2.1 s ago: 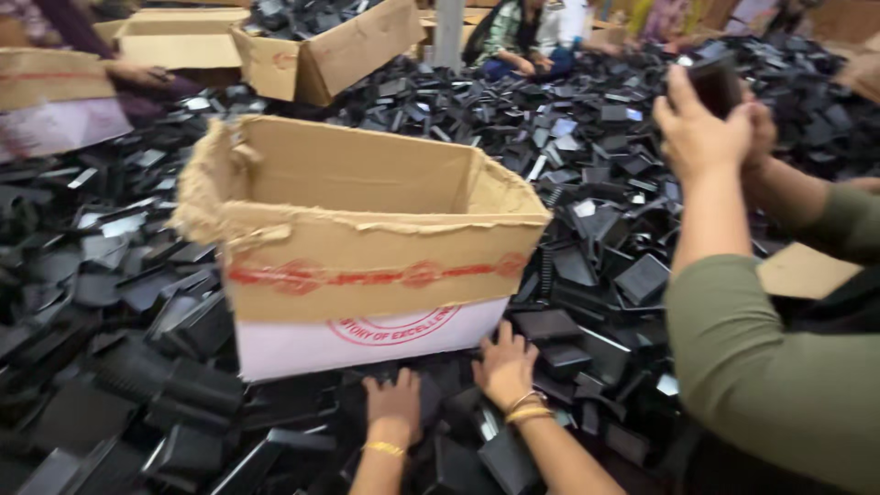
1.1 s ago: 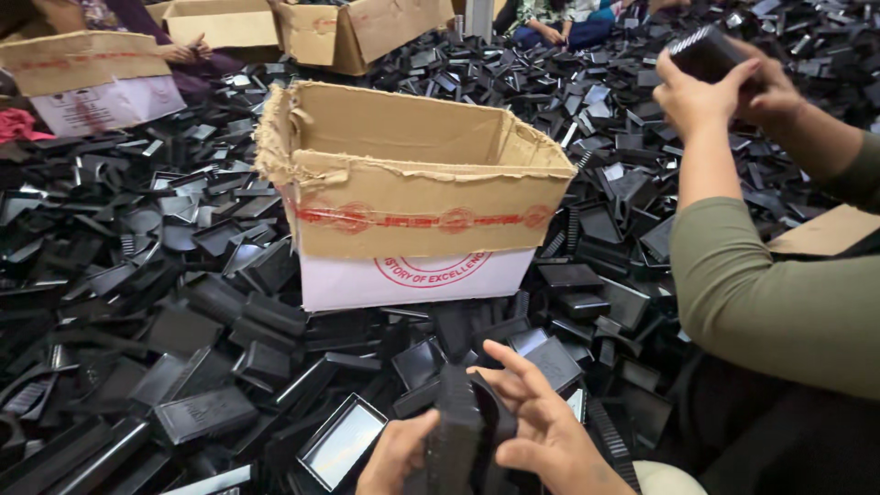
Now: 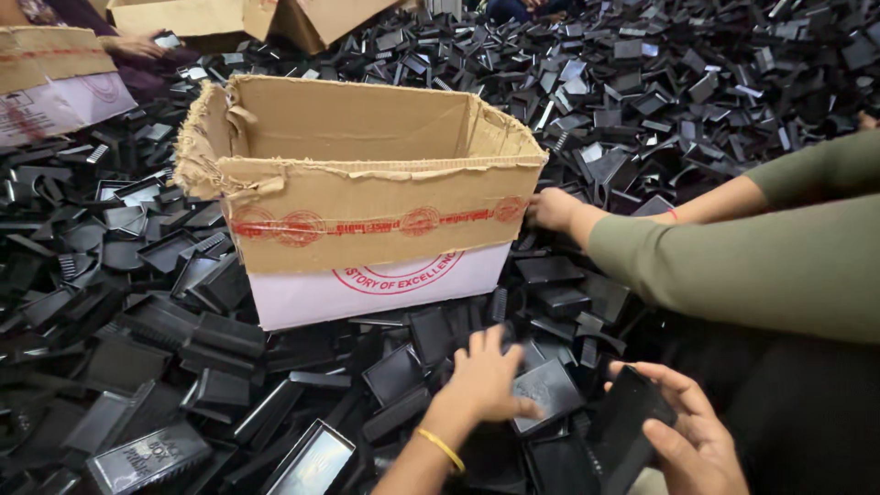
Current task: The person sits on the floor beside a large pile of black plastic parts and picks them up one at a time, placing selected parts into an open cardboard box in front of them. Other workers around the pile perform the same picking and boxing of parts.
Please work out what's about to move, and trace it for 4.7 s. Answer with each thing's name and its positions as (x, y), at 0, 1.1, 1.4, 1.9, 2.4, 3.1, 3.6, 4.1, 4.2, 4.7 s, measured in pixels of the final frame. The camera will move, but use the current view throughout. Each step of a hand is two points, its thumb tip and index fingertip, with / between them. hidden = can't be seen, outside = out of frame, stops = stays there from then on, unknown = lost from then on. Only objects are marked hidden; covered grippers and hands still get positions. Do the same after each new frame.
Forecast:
black plastic case half: (627, 424) (543, 418) (481, 422) hidden hidden hidden hidden hidden hidden hidden
black ribbed plastic case half: (546, 395) (502, 448) (452, 420) hidden hidden hidden hidden hidden hidden hidden
black plastic case half: hidden hidden hidden hidden (524, 378) (622, 402) (594, 397) (537, 415) (541, 420) (502, 419)
black ribbed plastic case half: hidden hidden hidden hidden hidden hidden (513, 296) (500, 421) (508, 429) (491, 411)
left hand: (534, 418)/(525, 360) (507, 447)/(489, 390) (431, 458)/(425, 406) (426, 419)/(408, 386) (360, 298)/(344, 260) (523, 283)/(513, 278) (512, 332)/(481, 314) (499, 458)/(478, 408) (505, 471)/(481, 413) (467, 455)/(450, 424)
right hand: (648, 423)/(639, 369) (564, 404)/(541, 353) (517, 410)/(504, 360) (458, 408)/(440, 353) (534, 391)/(518, 339) (619, 420)/(622, 353) (590, 403)/(595, 344) (645, 117)/(595, 90) (642, 86)/(611, 46) (654, 66)/(583, 64)

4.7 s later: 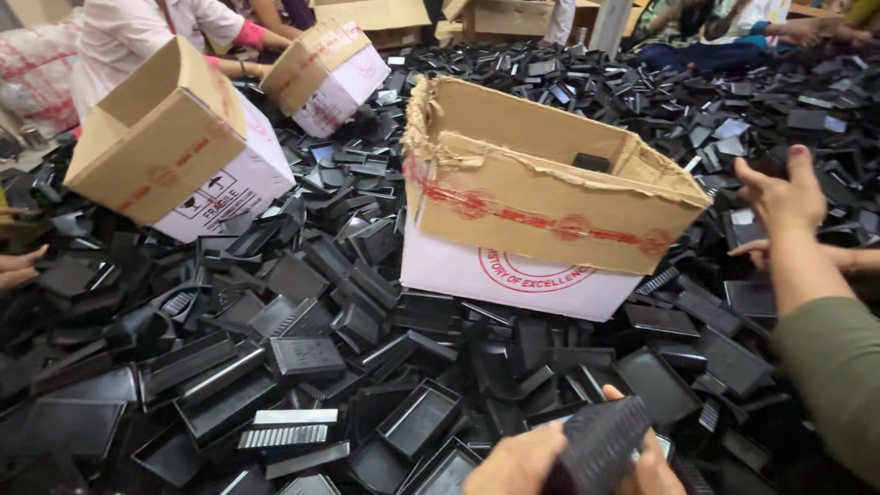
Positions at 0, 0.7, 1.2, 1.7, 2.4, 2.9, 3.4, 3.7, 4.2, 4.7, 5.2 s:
black plastic case half: (608, 448) (595, 66) hidden hidden hidden hidden hidden hidden hidden hidden hidden
black ribbed plastic case half: (598, 437) (590, 50) hidden hidden hidden hidden hidden hidden hidden hidden hidden
black ribbed plastic case half: hidden hidden (422, 336) (485, 438) (542, 455) (595, 140) hidden hidden hidden hidden hidden
black plastic case half: hidden hidden hidden (521, 441) (571, 461) (603, 146) hidden hidden hidden hidden hidden
black ribbed plastic case half: hidden hidden hidden hidden hidden hidden (394, 423) (449, 426) (524, 462) (522, 455) outside
black plastic case half: hidden hidden hidden hidden hidden hidden (496, 389) (515, 456) (547, 462) (539, 454) outside
left hand: (562, 469)/(554, 434) (436, 315)/(437, 287) (409, 366)/(397, 343) (466, 446)/(448, 400) (546, 457)/(526, 426) (451, 415)/(428, 378) (394, 468)/(384, 375) (442, 469)/(388, 403) (506, 464)/(490, 472) (522, 441)/(524, 398) outside/(499, 460)
right hand: outside/(785, 129) (567, 165)/(613, 108) (483, 351)/(460, 326) (519, 440)/(516, 426) (611, 412)/(565, 406) (590, 232)/(618, 200) (511, 430)/(509, 394) (519, 492)/(523, 387) (585, 453)/(548, 380) (541, 487)/(541, 397) outside/(542, 456)

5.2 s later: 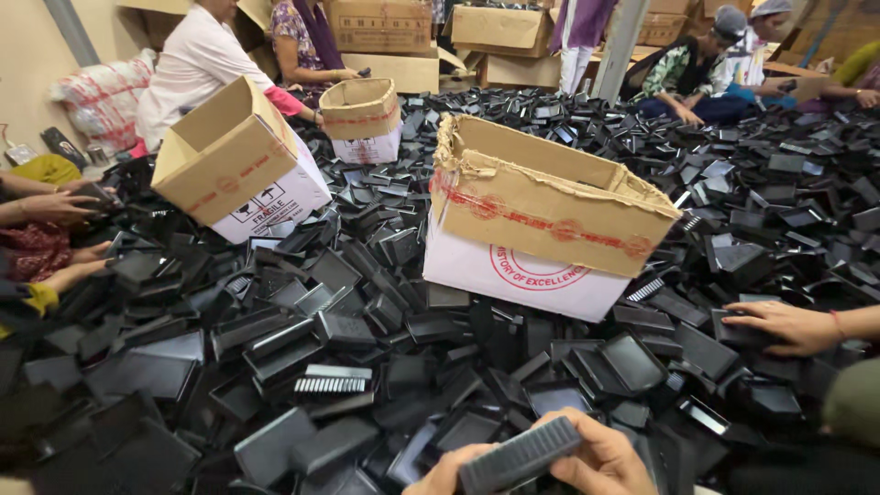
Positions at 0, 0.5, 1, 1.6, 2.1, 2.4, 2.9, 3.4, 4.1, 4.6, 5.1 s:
black ribbed plastic case half: (520, 455) (641, 126) hidden hidden hidden hidden hidden hidden hidden hidden hidden
black plastic case half: (525, 465) (646, 135) hidden hidden hidden hidden hidden hidden hidden hidden hidden
black ribbed plastic case half: hidden hidden hidden (364, 421) (343, 492) (479, 454) (537, 476) (574, 278) hidden hidden hidden
black plastic case half: hidden hidden hidden hidden (514, 409) (519, 449) (551, 475) (582, 286) hidden hidden hidden
black ribbed plastic case half: hidden hidden hidden hidden hidden hidden hidden hidden (366, 355) (490, 436) (513, 438)
black plastic case half: hidden hidden hidden hidden hidden hidden hidden hidden (434, 346) (518, 427) (530, 442)
left hand: (507, 474)/(499, 422) (387, 438)/(379, 414) (377, 357)/(366, 338) (359, 407)/(358, 379) outside/(337, 445) (462, 466)/(456, 427) (528, 474)/(518, 447) (446, 399)/(439, 377) (388, 376)/(361, 348) (483, 470)/(483, 426) (488, 475)/(491, 441)
right hand: (546, 460)/(534, 413) (665, 159)/(687, 126) (431, 384)/(405, 355) (433, 441)/(412, 400) (528, 437)/(487, 384) (529, 471)/(514, 390) (546, 479)/(534, 426) (589, 311)/(595, 276) (442, 373)/(447, 347) (521, 463)/(542, 363) (548, 415)/(550, 377)

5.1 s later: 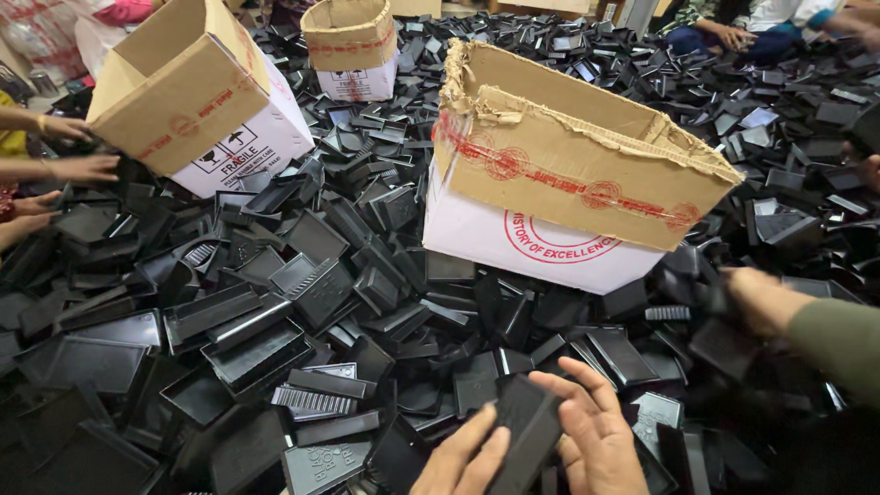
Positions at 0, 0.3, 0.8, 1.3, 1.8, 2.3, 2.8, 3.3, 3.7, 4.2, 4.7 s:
black plastic case half: (539, 437) (518, 446) hidden hidden hidden hidden hidden hidden hidden hidden hidden
black plastic case half: hidden hidden hidden (587, 389) (578, 421) (534, 449) (546, 449) (518, 436) (665, 69) hidden hidden
black ribbed plastic case half: hidden hidden hidden hidden hidden (495, 446) (515, 448) (511, 427) (665, 53) hidden hidden
left hand: (489, 468)/(495, 435) (480, 463)/(463, 410) (354, 461)/(338, 424) (398, 454)/(372, 406) (323, 416)/(309, 388) (480, 476)/(469, 449) (497, 476)/(493, 433) (507, 478)/(496, 418) (382, 382)/(345, 331) (362, 380)/(341, 343) (345, 381)/(334, 365)
right hand: (563, 412)/(564, 363) (557, 414)/(550, 372) (581, 322)/(610, 302) (581, 414)/(571, 350) (600, 455)/(585, 388) (538, 463)/(525, 394) (549, 482)/(533, 393) (564, 434)/(552, 376) (652, 116)/(706, 51) (414, 371)/(402, 342) (458, 397)/(457, 379)

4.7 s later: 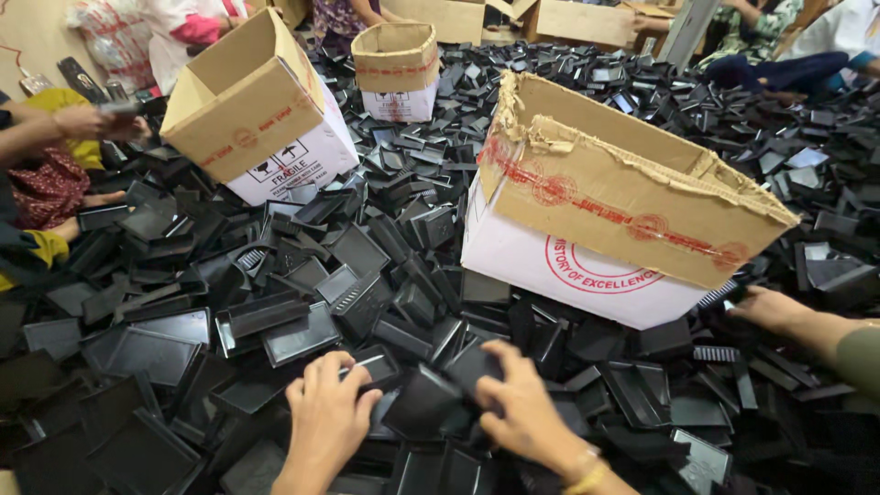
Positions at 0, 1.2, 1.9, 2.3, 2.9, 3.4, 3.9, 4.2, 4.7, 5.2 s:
black plastic case half: (474, 368) (637, 452) (581, 466) (581, 479) outside (613, 485) hidden hidden hidden hidden
black ribbed plastic case half: hidden (473, 409) (564, 465) (564, 479) outside (608, 480) hidden hidden hidden hidden
black ribbed plastic case half: hidden hidden (526, 468) (525, 479) (465, 425) (429, 394) (342, 426) (373, 411) (540, 474) (587, 475)
black plastic case half: hidden (556, 388) (556, 388) (556, 388) (556, 388) (556, 388) (556, 388) (540, 394) (578, 470) (605, 480)
left hand: (376, 395)/(367, 378) (455, 434)/(453, 411) outside/(536, 394) outside/(552, 430) outside/(579, 441) (441, 404)/(412, 366) (339, 448)/(332, 393) (397, 452)/(351, 397) outside/(529, 452) outside/(550, 460)
right hand: (487, 422)/(488, 403) outside/(667, 402) outside/(605, 408) outside/(602, 426) (667, 453)/outside (679, 445)/(679, 445) (574, 294)/(599, 256) (564, 437)/(549, 407) outside/(602, 410) (644, 474)/(618, 402)

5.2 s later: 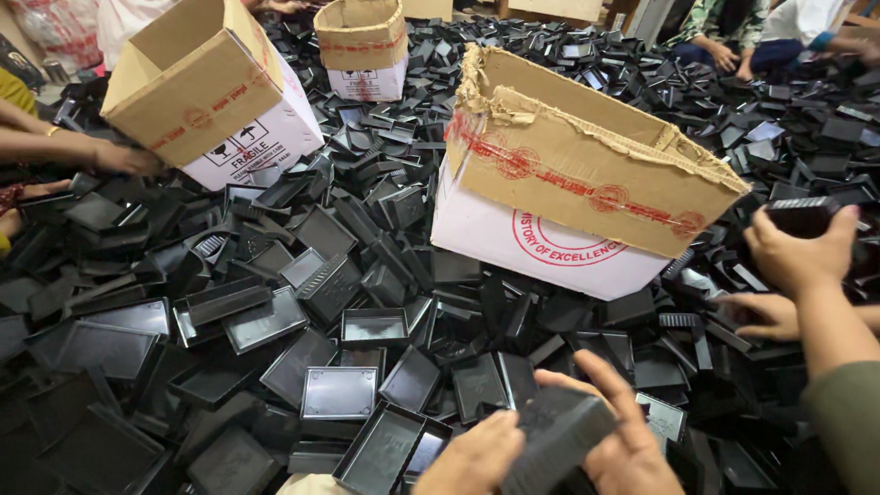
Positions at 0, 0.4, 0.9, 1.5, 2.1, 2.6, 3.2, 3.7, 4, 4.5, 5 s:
black ribbed plastic case half: (553, 440) (656, 121) hidden hidden hidden hidden hidden hidden hidden hidden hidden
black plastic case half: (567, 443) (658, 130) hidden hidden hidden hidden hidden hidden hidden hidden hidden
black ribbed plastic case half: hidden hidden (379, 410) (478, 392) (479, 421) (484, 424) (502, 441) (506, 424) (642, 143) hidden hidden
black plastic case half: hidden hidden (521, 380) (502, 428) (506, 432) (508, 427) (522, 435) (512, 436) (644, 165) hidden hidden
black plastic case half: hidden hidden hidden hidden hidden hidden hidden hidden hidden (506, 385) (531, 411)
left hand: (517, 469)/(517, 429) (435, 431)/(401, 372) (383, 419)/(353, 390) (456, 441)/(443, 413) (468, 474)/(458, 398) (466, 462)/(460, 412) (487, 465)/(491, 430) (489, 468)/(469, 418) (413, 405)/(399, 365) (387, 352)/(397, 302) (501, 400)/(452, 361)
right hand: (604, 435)/(582, 370) (637, 207)/(691, 146) (460, 416)/(477, 372) (509, 437)/(488, 353) (506, 482)/(500, 388) (532, 465)/(506, 389) (542, 454)/(528, 407) (544, 428)/(535, 379) (644, 216)/(674, 176) (506, 400)/(523, 383) (541, 411)/(545, 336)

